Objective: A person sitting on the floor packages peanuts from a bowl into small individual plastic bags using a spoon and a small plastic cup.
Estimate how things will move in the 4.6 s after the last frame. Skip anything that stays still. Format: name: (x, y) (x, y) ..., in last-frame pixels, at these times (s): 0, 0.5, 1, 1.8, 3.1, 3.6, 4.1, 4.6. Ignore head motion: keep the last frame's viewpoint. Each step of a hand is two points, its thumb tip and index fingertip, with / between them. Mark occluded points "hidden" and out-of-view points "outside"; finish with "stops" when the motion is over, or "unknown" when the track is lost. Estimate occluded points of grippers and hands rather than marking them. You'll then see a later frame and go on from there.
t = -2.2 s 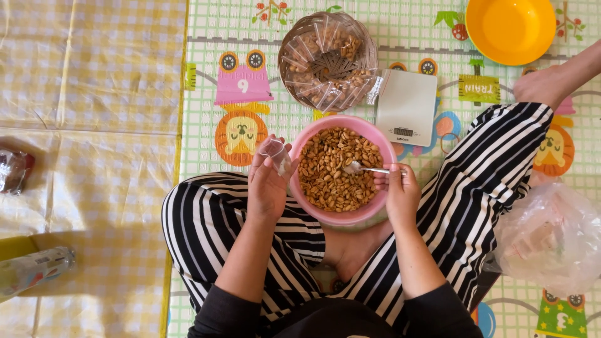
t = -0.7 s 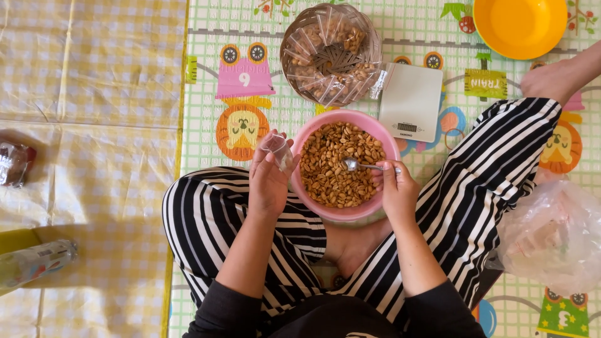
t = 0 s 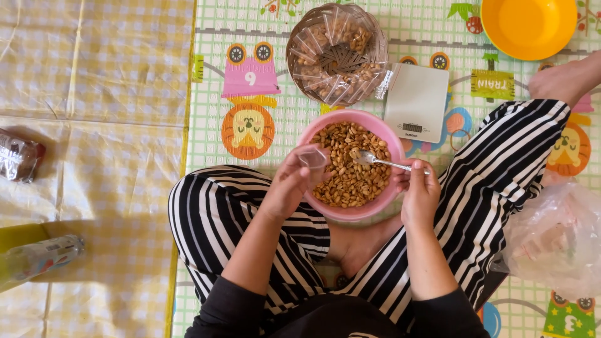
small metal spoon: (386, 162) (368, 166) (394, 166) (396, 154) (391, 148) (380, 158) (380, 150) (386, 149)
small clear plastic bag: (314, 163) (329, 167) (312, 157) (295, 149) stops
left hand: (306, 168)/(316, 146) (333, 178)/(333, 149) (315, 165)/(314, 141) (293, 152)/(291, 130) stops
right hand: (419, 162)/(406, 161) (400, 176)/(387, 175) (418, 166)/(412, 166) (422, 156)/(412, 156) (415, 151)/(407, 150) (402, 153)/(392, 156) (401, 152)/(392, 151) (407, 151)/(399, 151)

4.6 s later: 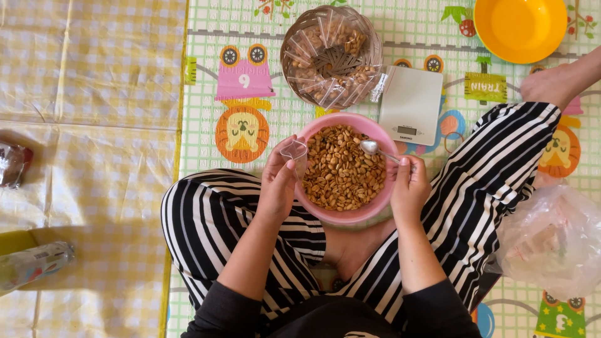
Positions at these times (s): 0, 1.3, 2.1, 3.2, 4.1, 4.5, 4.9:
small metal spoon: (385, 154) (378, 155) (379, 152) (369, 166) (387, 163) (390, 175) (381, 172)
right hand: (406, 157)/(398, 156) (376, 162)/(373, 151) (390, 159)/(384, 151) (394, 163)/(384, 161) (415, 161)/(404, 161) (419, 164)/(405, 167) (412, 164)/(407, 165)

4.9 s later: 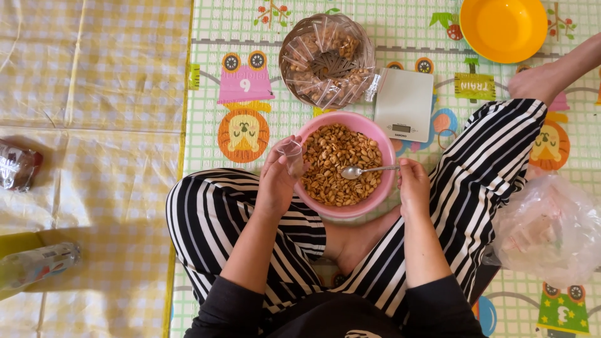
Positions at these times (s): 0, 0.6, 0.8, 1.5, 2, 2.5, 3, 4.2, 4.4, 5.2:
small metal spoon: (375, 169) (365, 170) (367, 166) (386, 150) (364, 151) (354, 150) (349, 157) (357, 156) (350, 154) (373, 151)
right hand: (404, 160)/(399, 162) (373, 166)/(369, 163) (375, 163)/(372, 161) (399, 157)/(393, 151) (371, 161)/(368, 151) (356, 167)/(354, 153) (364, 168)/(354, 158) (367, 163)/(362, 155) (356, 166)/(352, 156) (390, 158)/(383, 150)

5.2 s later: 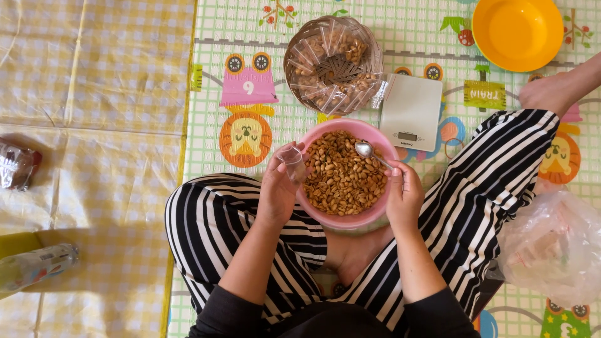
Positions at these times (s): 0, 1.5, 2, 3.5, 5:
small metal spoon: (379, 160) (362, 167) (384, 165) (335, 182) (375, 178)
right hand: (397, 167)/(390, 159) (386, 171)/(376, 162) (413, 169)/(401, 164) (354, 182)/(346, 180) (392, 174)/(384, 174)

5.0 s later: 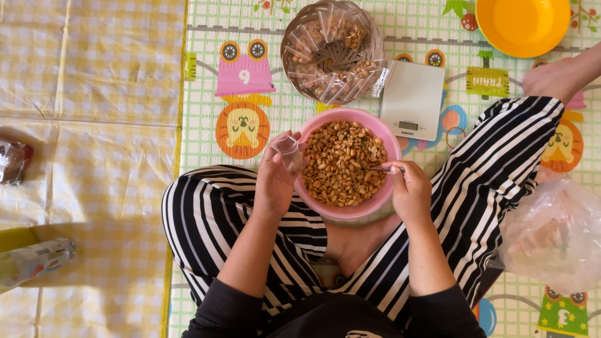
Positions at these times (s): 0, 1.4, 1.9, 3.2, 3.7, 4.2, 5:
small metal spoon: (376, 169) (410, 165) (401, 161) (396, 157) (396, 157) (398, 156) (391, 163)
left hand: (277, 153)/(288, 131) (276, 151)/(287, 128) (277, 152)/(288, 130) (277, 153)/(288, 130) (273, 156)/(289, 132) (270, 155)/(288, 132) (262, 154)/(286, 126)
right hand: (393, 165)/(384, 165) (434, 154)/(422, 162) (430, 155)/(418, 160) (420, 155)/(411, 154) (423, 156)/(414, 154) (420, 157)/(412, 153) (420, 159)/(410, 158)

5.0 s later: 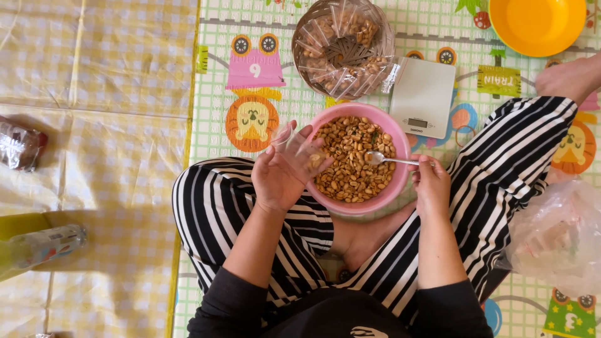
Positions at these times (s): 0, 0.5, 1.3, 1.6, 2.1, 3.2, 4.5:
small metal spoon: (395, 161) (404, 150) (416, 143) (396, 162) (380, 166) (378, 159) (372, 165)
small clear plastic bag: (302, 155) (325, 159) (316, 160) (295, 165) (300, 157) (297, 151) (293, 149)
left hand: (269, 147)/(293, 120) (319, 162)/(334, 143) (305, 161)/(324, 137) (270, 174)/(292, 148) (287, 160)/(303, 132) (287, 154)/(295, 129) (283, 151)/(289, 128)
right hand: (425, 156)/(415, 155) (447, 148)/(433, 147) (451, 149)/(437, 146) (424, 153)/(412, 159) (402, 159)/(391, 162) (400, 159)/(391, 157) (392, 163)/(384, 164)

